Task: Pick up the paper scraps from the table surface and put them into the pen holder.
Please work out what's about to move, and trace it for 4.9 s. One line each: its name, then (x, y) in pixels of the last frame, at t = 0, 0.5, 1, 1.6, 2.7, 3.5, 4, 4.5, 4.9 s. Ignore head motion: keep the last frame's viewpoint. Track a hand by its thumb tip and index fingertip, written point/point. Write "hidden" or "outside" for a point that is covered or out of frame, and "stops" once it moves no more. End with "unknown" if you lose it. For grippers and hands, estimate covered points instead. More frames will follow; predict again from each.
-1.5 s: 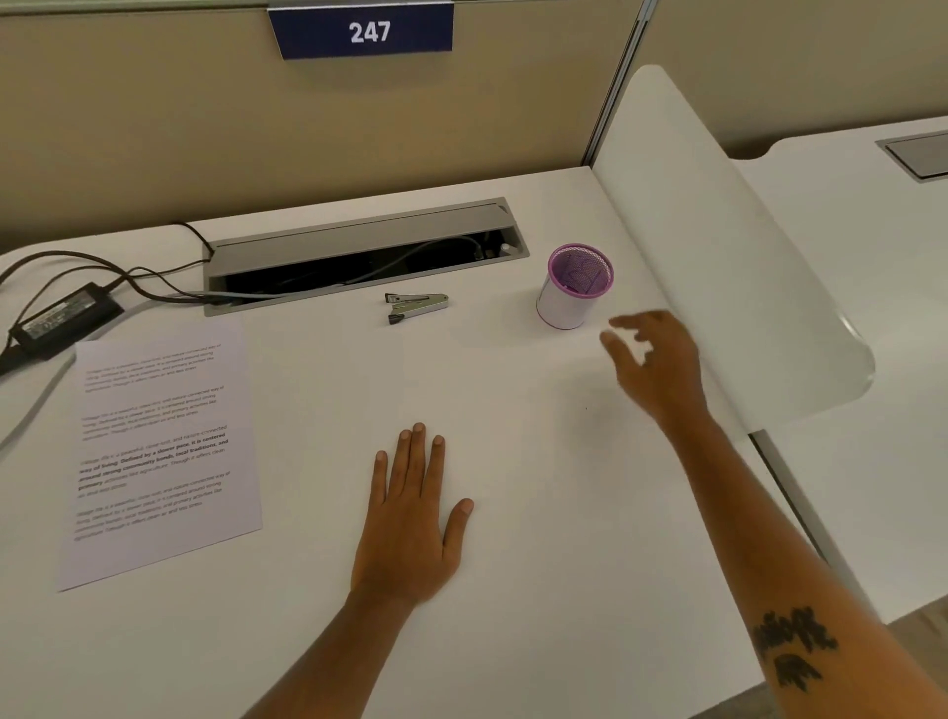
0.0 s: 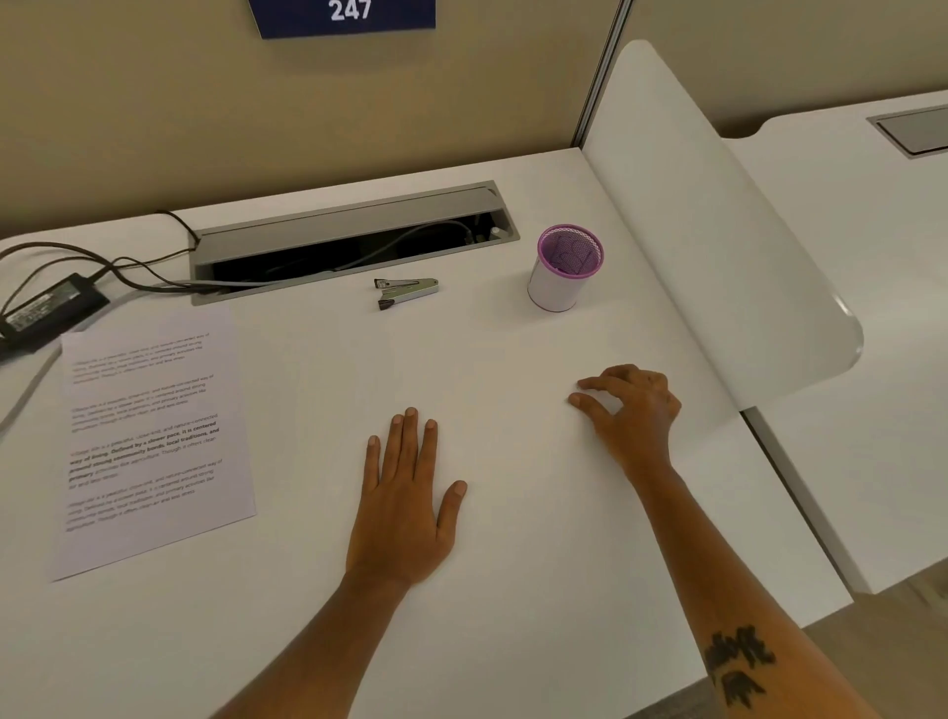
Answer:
tiny paper scrap: hidden (569, 393) (570, 393) (587, 228) hidden hidden hidden hidden hidden
tiny paper scrap: hidden hidden hidden hidden hidden hidden (561, 384) (560, 386) (589, 340)
right hand: (574, 396)/(582, 389) (578, 390)/(580, 393) (590, 387)/(586, 400) (594, 221)/(594, 242) (597, 394)/(611, 376) (569, 390)/(572, 387) (578, 386)/(573, 394) (579, 392)/(576, 401) (599, 345)/(594, 357)

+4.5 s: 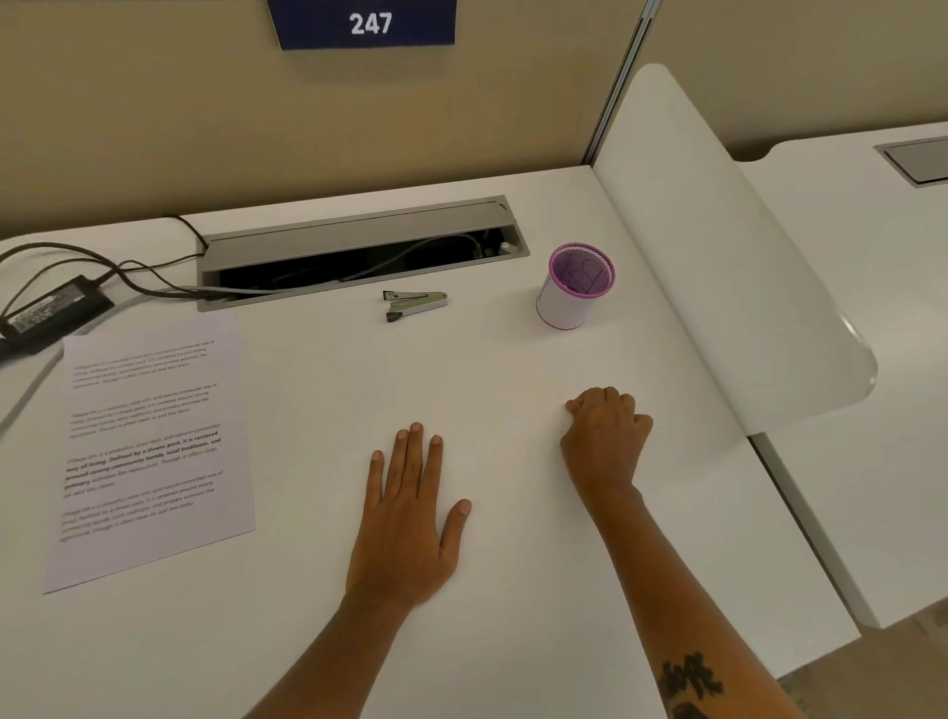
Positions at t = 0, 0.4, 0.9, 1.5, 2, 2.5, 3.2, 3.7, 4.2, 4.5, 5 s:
tiny paper scrap: (567, 405) (598, 360) (591, 254) hidden hidden hidden hidden hidden hidden hidden hidden
tiny paper scrap: hidden hidden hidden hidden hidden (574, 410) (590, 396) (609, 309) (598, 260) (595, 260) hidden
right hand: (587, 412)/(583, 421) (609, 365)/(603, 378) (603, 255)/(607, 273) (603, 291)/(603, 294) (584, 412)/(583, 411) (596, 420)/(586, 420) (619, 422)/(599, 414) (622, 311)/(609, 319) (609, 263)/(602, 263) (603, 263)/(603, 260) (621, 277)/(599, 271)

